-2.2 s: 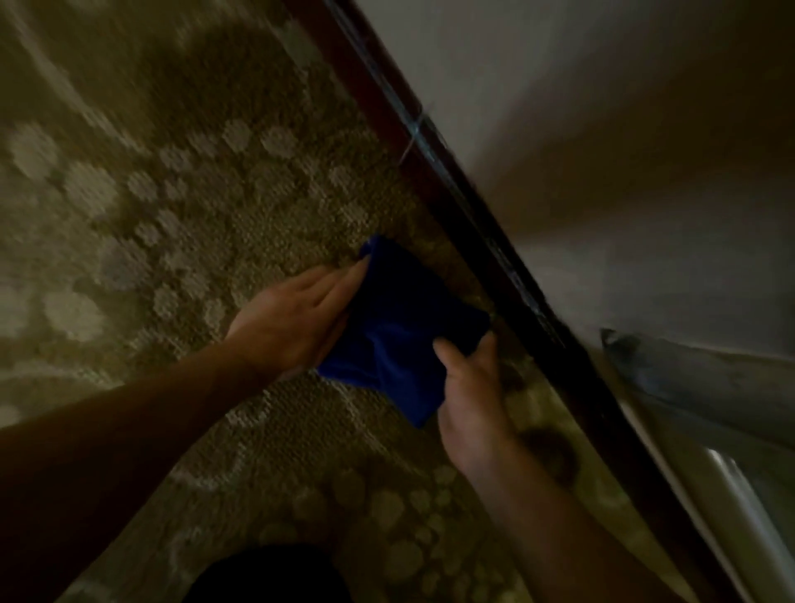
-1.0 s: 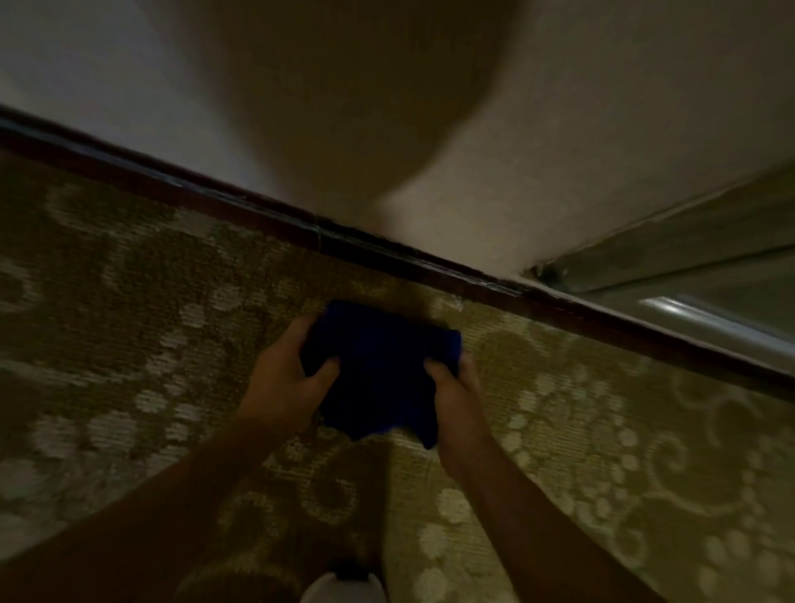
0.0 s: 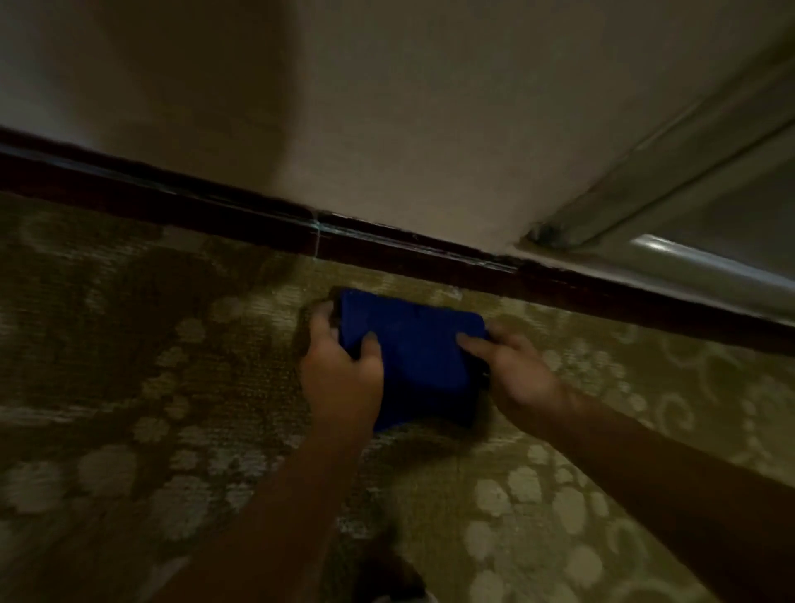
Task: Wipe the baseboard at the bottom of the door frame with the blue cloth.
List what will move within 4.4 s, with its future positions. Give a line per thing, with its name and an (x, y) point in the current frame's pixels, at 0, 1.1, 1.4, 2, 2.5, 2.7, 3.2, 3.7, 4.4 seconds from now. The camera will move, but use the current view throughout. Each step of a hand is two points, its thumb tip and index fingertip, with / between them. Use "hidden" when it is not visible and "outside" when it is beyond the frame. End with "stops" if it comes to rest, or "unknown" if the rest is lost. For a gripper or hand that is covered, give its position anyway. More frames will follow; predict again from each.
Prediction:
blue cloth: (412, 356) (514, 318) (446, 311) (419, 302) (394, 295) (383, 293) (343, 285) (298, 271) (228, 253)
left hand: (372, 327)/(334, 297) (483, 318)/(478, 301) (411, 298)/(392, 290) (375, 291)/(368, 289) (356, 265)/(341, 267) (333, 261)/(319, 264) (284, 257)/(272, 257) (236, 248)/(221, 247) (154, 179)/(144, 181)
right hand: (458, 338)/(446, 330) (574, 295)/(584, 283) (495, 279)/(502, 265) (457, 256)/(468, 266) (434, 259)/(445, 271) (429, 247)/(434, 259) (391, 230)/(406, 252) (342, 224)/(342, 239) (259, 250)/(275, 253)

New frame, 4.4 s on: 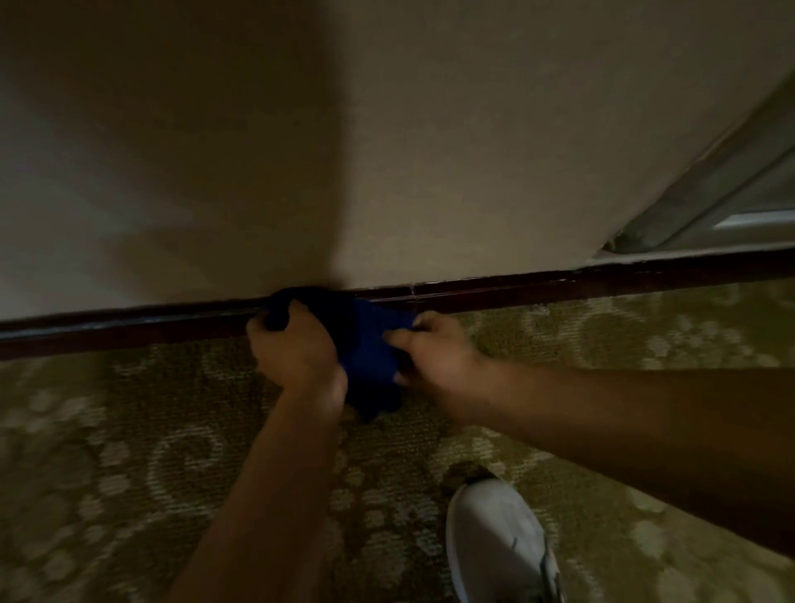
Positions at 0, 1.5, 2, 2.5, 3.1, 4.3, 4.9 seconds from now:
blue cloth: (358, 342) (359, 340) (380, 360) (276, 376) (205, 392) (220, 364) (261, 361)
right hand: (381, 332)/(396, 332) (394, 305)/(401, 306) (400, 327)/(404, 327) (297, 343)/(315, 337) (281, 354)/(283, 350) (230, 317)/(237, 322) (290, 304)/(309, 313)

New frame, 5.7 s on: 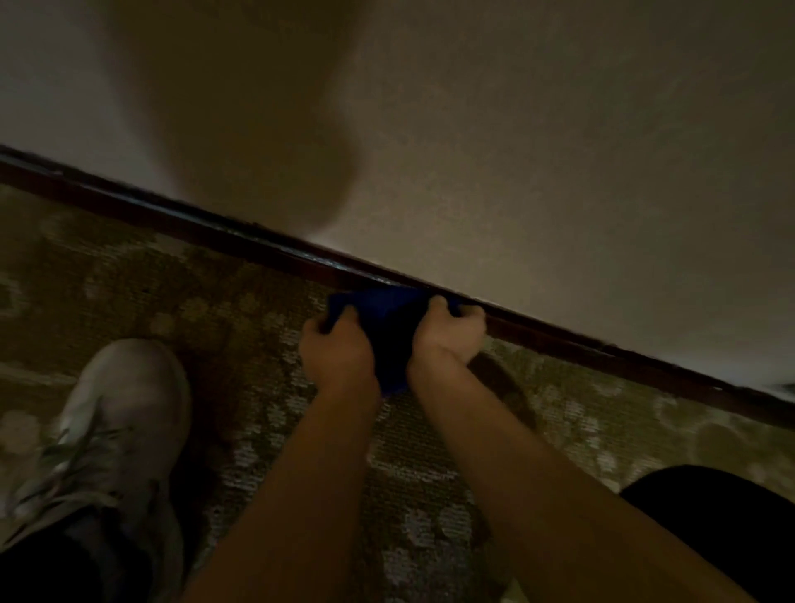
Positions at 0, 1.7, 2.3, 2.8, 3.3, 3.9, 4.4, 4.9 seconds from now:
blue cloth: (389, 329) (419, 348) (228, 325) (276, 334) (288, 328) (285, 304) (281, 312) (275, 304)
left hand: (352, 309)/(331, 309) (389, 323)/(368, 320) (181, 320)/(174, 309) (242, 287)/(236, 297) (254, 279)/(247, 288) (281, 278)/(298, 295) (270, 280)/(289, 305) (259, 280)/(275, 300)
right hand: (442, 298)/(454, 307) (471, 331)/(480, 327) (306, 311)/(322, 315) (295, 354)/(320, 343) (316, 351)/(330, 352) (314, 257)/(334, 252) (311, 262)/(331, 258) (296, 257)/(314, 246)

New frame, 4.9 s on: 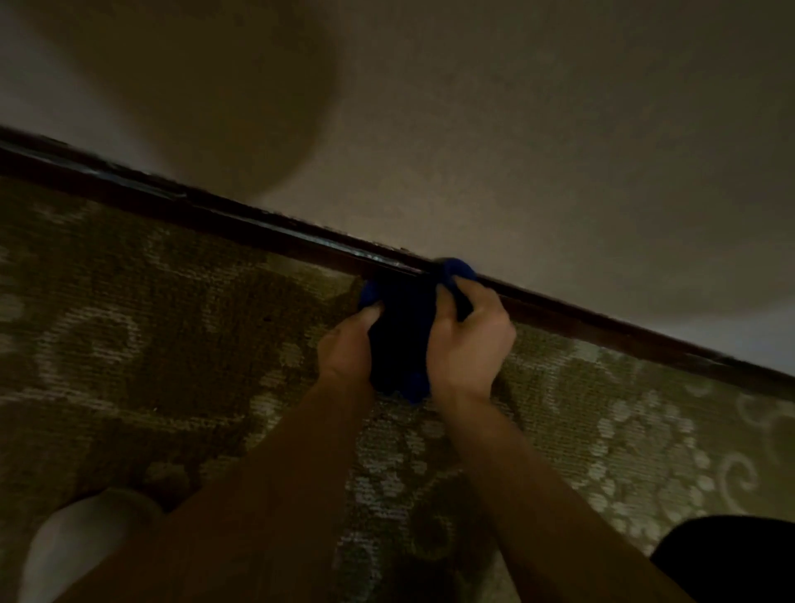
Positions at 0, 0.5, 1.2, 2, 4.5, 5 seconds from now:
blue cloth: (405, 328) (409, 332) (392, 320) (377, 313) (188, 304) (200, 321)
left hand: (382, 301)/(378, 314) (389, 302)/(387, 311) (382, 301)/(386, 311) (310, 283)/(312, 288) (94, 268)/(89, 267) (149, 274)/(169, 293)
right hand: (447, 285)/(457, 269) (463, 291)/(470, 278) (428, 286)/(430, 276) (435, 277)/(441, 285) (280, 294)/(289, 304) (228, 331)/(252, 317)

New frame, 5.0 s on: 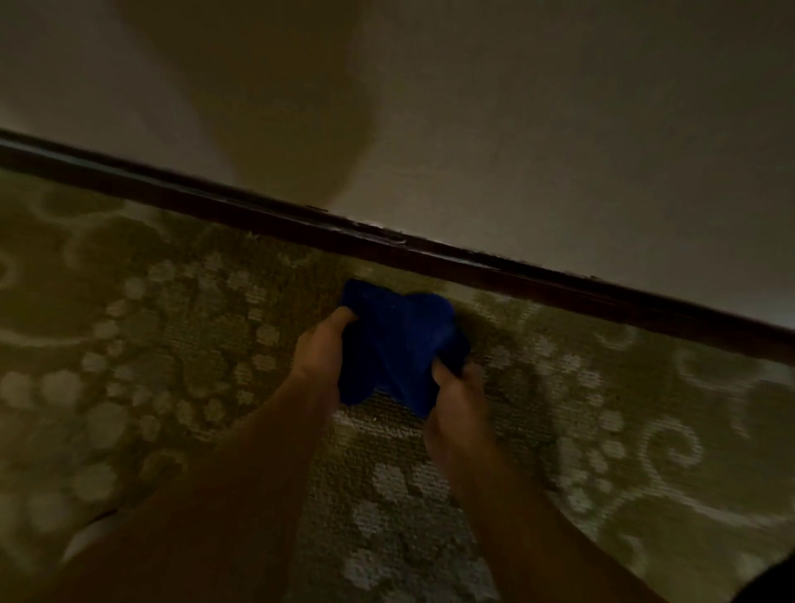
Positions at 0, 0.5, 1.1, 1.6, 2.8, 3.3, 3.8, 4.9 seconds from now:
blue cloth: (397, 343) (397, 341) (423, 306) (412, 284) (406, 302) (402, 299) (360, 285) (343, 281)
left hand: (366, 306)/(364, 319) (366, 317)/(376, 328) (399, 290)/(400, 297) (389, 296)/(395, 300) (396, 298)/(403, 299) (394, 299)/(400, 300) (327, 273)/(334, 274) (290, 281)/(307, 275)
right hand: (425, 353)/(435, 338) (433, 354)/(438, 341) (492, 271)/(504, 268) (419, 260)/(426, 248) (441, 261)/(452, 246) (423, 258)/(429, 241) (396, 233)/(416, 219) (296, 241)/(295, 232)

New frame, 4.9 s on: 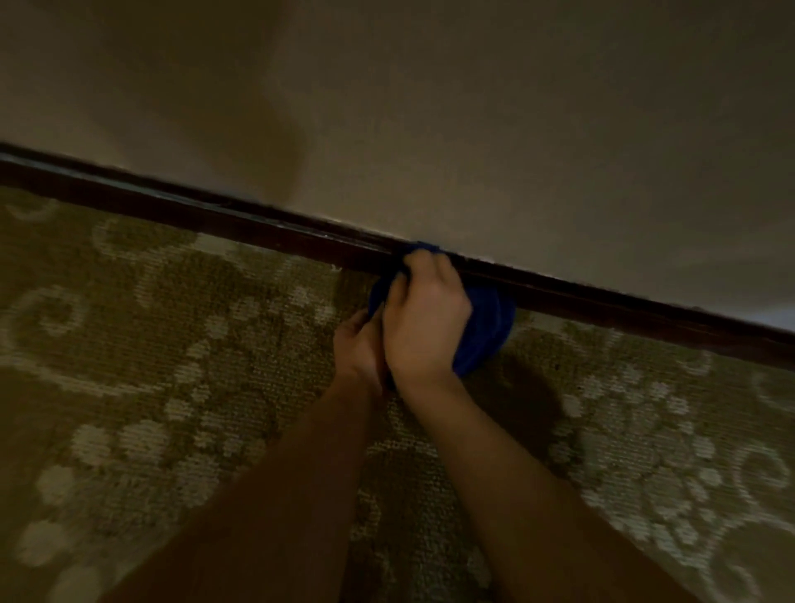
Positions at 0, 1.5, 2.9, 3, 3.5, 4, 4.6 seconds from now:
blue cloth: (447, 316) (331, 334) (338, 297) (346, 294) (382, 300) (352, 293) (288, 295)
left hand: (382, 315)/(402, 310) (282, 307)/(283, 303) (295, 208)/(297, 216) (294, 214)/(298, 226) (339, 264)/(348, 270) (320, 288)/(325, 292) (260, 276)/(279, 294)
right hand: (406, 277)/(405, 268) (381, 334)/(406, 328) (376, 288)/(392, 290) (367, 285)/(377, 283) (459, 277)/(477, 274) (404, 253)/(422, 247) (286, 223)/(299, 211)

